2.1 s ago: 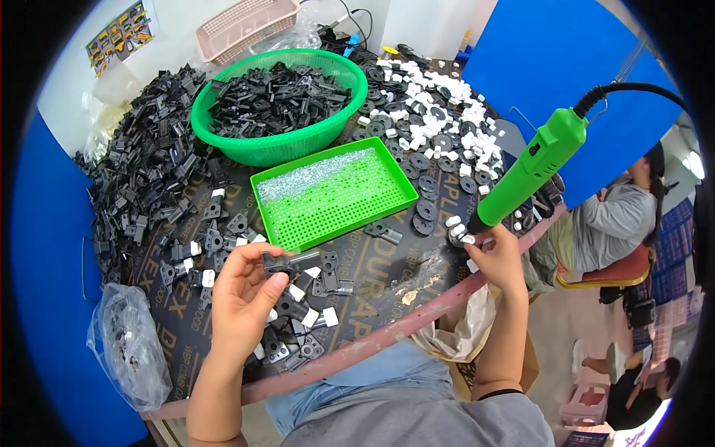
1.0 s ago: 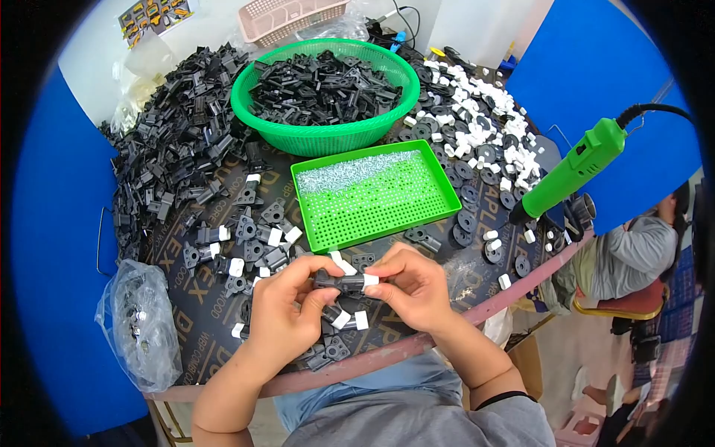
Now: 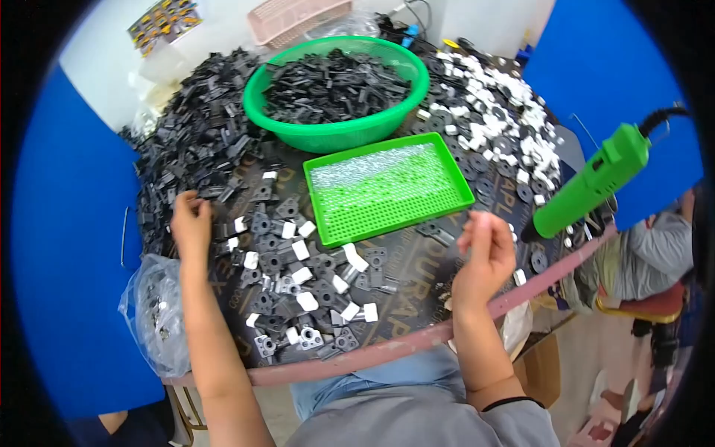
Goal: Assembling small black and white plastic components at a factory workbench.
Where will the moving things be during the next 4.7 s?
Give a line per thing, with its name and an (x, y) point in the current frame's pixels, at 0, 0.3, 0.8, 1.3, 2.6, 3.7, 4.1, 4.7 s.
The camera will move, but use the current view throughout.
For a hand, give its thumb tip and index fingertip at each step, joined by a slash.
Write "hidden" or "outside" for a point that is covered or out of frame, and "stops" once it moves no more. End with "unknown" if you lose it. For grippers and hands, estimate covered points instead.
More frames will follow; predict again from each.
black plastic bracket half: (436, 232) (439, 232) (441, 242) (304, 214) (295, 232) (314, 235) (311, 230) (324, 244)
black plastic bracket half: (197, 206) (201, 199) (246, 194) (267, 224) (286, 227) (310, 232) (307, 227) (321, 243)
small white plastic cap: (511, 242) (511, 242) (511, 242) (511, 242) (511, 242) (595, 256) (356, 227) (352, 240)
left hand: (203, 204)/(195, 198) (179, 188)/(190, 181) (250, 199)/(251, 182) (295, 247)/(246, 184) (283, 237)/(282, 205) (306, 244)/(301, 220) (304, 239)/(301, 215) (317, 253)/(317, 230)
right hand: (475, 219)/(468, 217) (440, 238)/(452, 229) (442, 248)/(449, 238) (325, 221)/(316, 209) (312, 244)/(318, 236) (583, 262)/(598, 253) (354, 246)/(347, 217) (353, 257)/(354, 235)

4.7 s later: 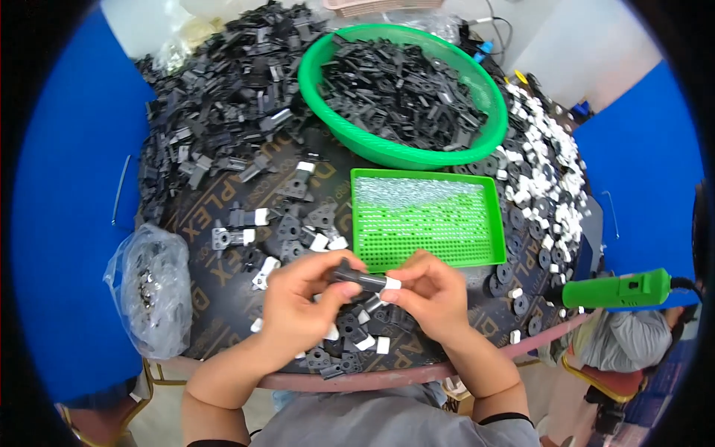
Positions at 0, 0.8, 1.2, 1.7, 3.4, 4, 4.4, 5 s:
black plastic bracket half: hidden (205, 176) (169, 178) (304, 231) (355, 289) (374, 296) (384, 328) (401, 342)
black plastic bracket half: hidden hidden (480, 330) (430, 312) (364, 294) (377, 301) (387, 333) (405, 344)
small white plastic cap: (515, 293) (515, 293) (515, 293) (515, 293) (515, 293) (515, 293) (592, 367) (442, 348)
left hand: (350, 287)/(356, 262) (205, 183)/(200, 164) (169, 182)/(168, 164) (307, 259)/(314, 223) (353, 301)/(346, 270) (362, 297)/(358, 270) (383, 341)/(379, 303) (403, 352)/(406, 336)
right hand: (385, 297)/(394, 278) (372, 317)/(375, 312) (463, 325)/(475, 312) (432, 337)/(435, 311) (369, 299)/(384, 290) (511, 300)/(524, 292) (585, 359)/(591, 356) (426, 353)/(434, 331)

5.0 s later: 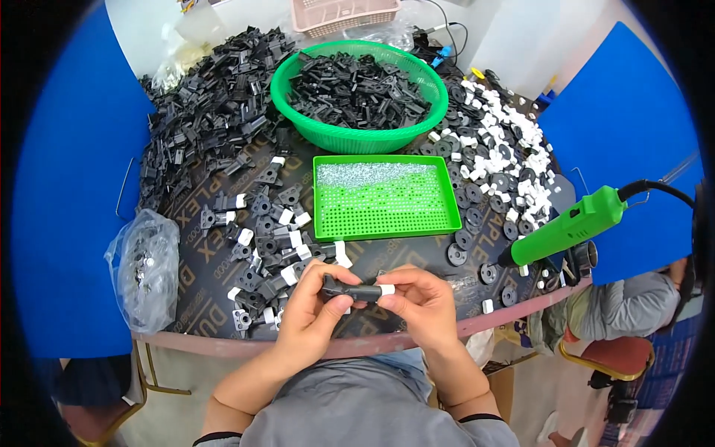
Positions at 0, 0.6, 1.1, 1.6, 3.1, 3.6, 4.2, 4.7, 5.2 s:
black plastic bracket half: (350, 291) (302, 272) hidden hidden hidden hidden hidden hidden hidden
black plastic bracket half: (354, 293) (305, 273) hidden hidden hidden hidden hidden hidden hidden
small white plastic cap: (387, 291) (319, 270) hidden hidden hidden hidden hidden hidden hidden
black plastic bracket half: (397, 286) (397, 286) (397, 286) (396, 285) (385, 300) (386, 300) (385, 300) (393, 303) (394, 313)
black plastic bracket half: hidden hidden (240, 153) (278, 249) (366, 297) (374, 295) (377, 299) (385, 303) (385, 314)
left hand: (351, 298)/(353, 283) (267, 229)/(260, 197) (232, 161)/(235, 144) (278, 260)/(293, 245) (377, 317)/(368, 265) (386, 322)/(381, 269) (375, 310)/(377, 287) (371, 309)/(382, 288) (373, 317)/(386, 298)
right hand: (378, 305)/(382, 281) (319, 288)/(323, 267) (415, 297)/(417, 292) (410, 290)/(416, 278) (397, 313)/(402, 297) (398, 307)/(403, 299) (394, 309)/(412, 294) (393, 315)/(409, 301) (388, 329)/(406, 309)

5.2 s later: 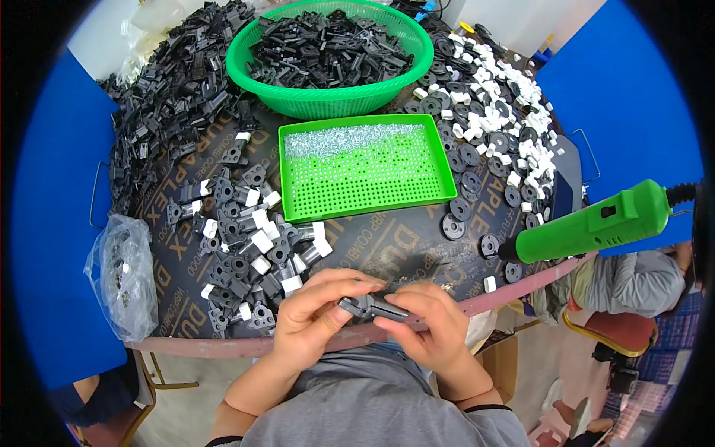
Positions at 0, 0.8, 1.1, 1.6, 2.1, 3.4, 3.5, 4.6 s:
black plastic bracket half: (377, 307) (378, 313) (367, 301) (393, 299) (361, 323) hidden hidden hidden
black plastic bracket half: (369, 306) (371, 311) (364, 298) (389, 297) (356, 323) hidden hidden hidden
small white plastic cap: (489, 284) (489, 284) (488, 283) (422, 291) (393, 319) hidden hidden hidden
left hand: (353, 312)/(368, 287) (376, 329)/(362, 293) (373, 314)/(360, 278) (383, 306)/(380, 281) (361, 329)/(360, 321) (432, 334)/(449, 326) (431, 330)/(445, 322) (431, 325)/(440, 317)
right hand: (375, 321)/(394, 299) (402, 311)/(412, 302) (494, 284)/(505, 278) (423, 302)/(432, 283) (389, 327)/(401, 313) (484, 116)/(499, 97) (482, 112)/(495, 96) (480, 115)/(491, 107)

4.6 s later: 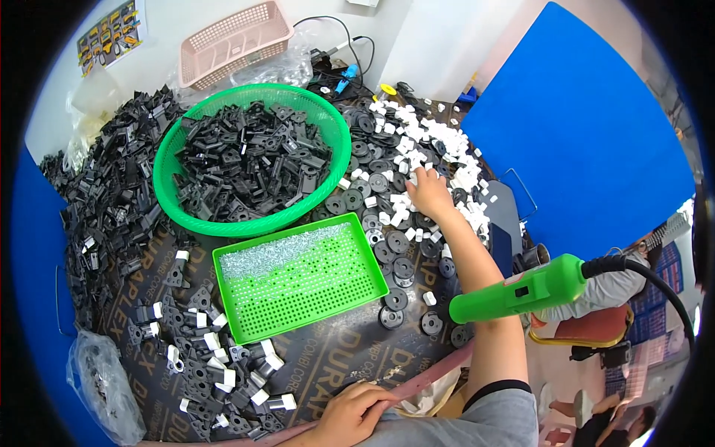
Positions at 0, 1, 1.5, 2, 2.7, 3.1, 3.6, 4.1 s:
handful of white plastic caps: (418, 177) (439, 341) (421, 334) (420, 337) (413, 335) stops
handful of white plastic caps: hidden hidden hidden hidden hidden (473, 206) (496, 218) (443, 376)
right hand: (407, 186)/(418, 174) (432, 341)/(440, 329) (459, 337)/(461, 321) (414, 357)/(423, 337) (451, 213)/(474, 189) (449, 207)/(467, 197) (472, 203)/(473, 203) (425, 319)/(435, 313)

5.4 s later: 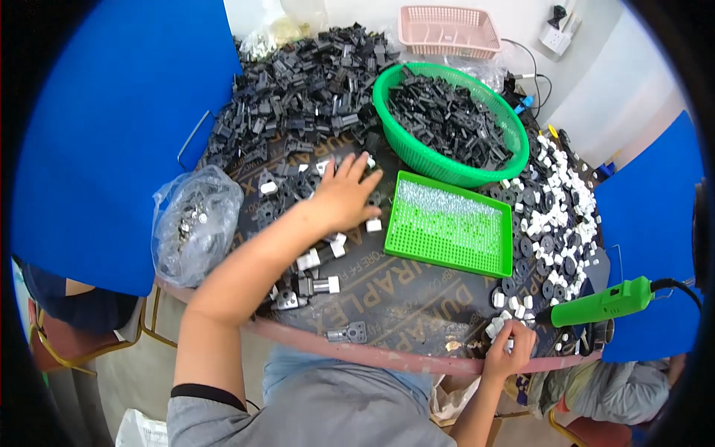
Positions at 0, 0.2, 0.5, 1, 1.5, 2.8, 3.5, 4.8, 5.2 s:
pile of black brackets with white caps: (307, 223) (307, 233) (292, 240) (279, 230) (283, 236) (283, 236) (283, 236) (284, 224) (299, 237)
black plastic bracket half: (347, 333) (347, 333) (347, 333) (345, 335) (387, 317) (461, 293) stops
handful of black plastic bracket halves: hidden hidden hidden hidden hidden (478, 146) (484, 142) (434, 275) (435, 287)
left hand: (376, 212)/(376, 177) (356, 214)/(348, 190) (329, 250)/(340, 220) (323, 273)/(330, 250) (305, 134)/(298, 69) (365, 132)/(370, 84) (419, 278)/(428, 264) (351, 250)/(351, 214) (323, 104)/(293, 98)
right hand: (511, 324)/(510, 326) (511, 326)/(509, 328) (509, 327)/(507, 329) (363, 347)/(348, 328) (393, 328)/(387, 307) (465, 163)/(495, 122) (474, 149)/(483, 134) (431, 311)/(428, 285) (428, 313)/(431, 290)

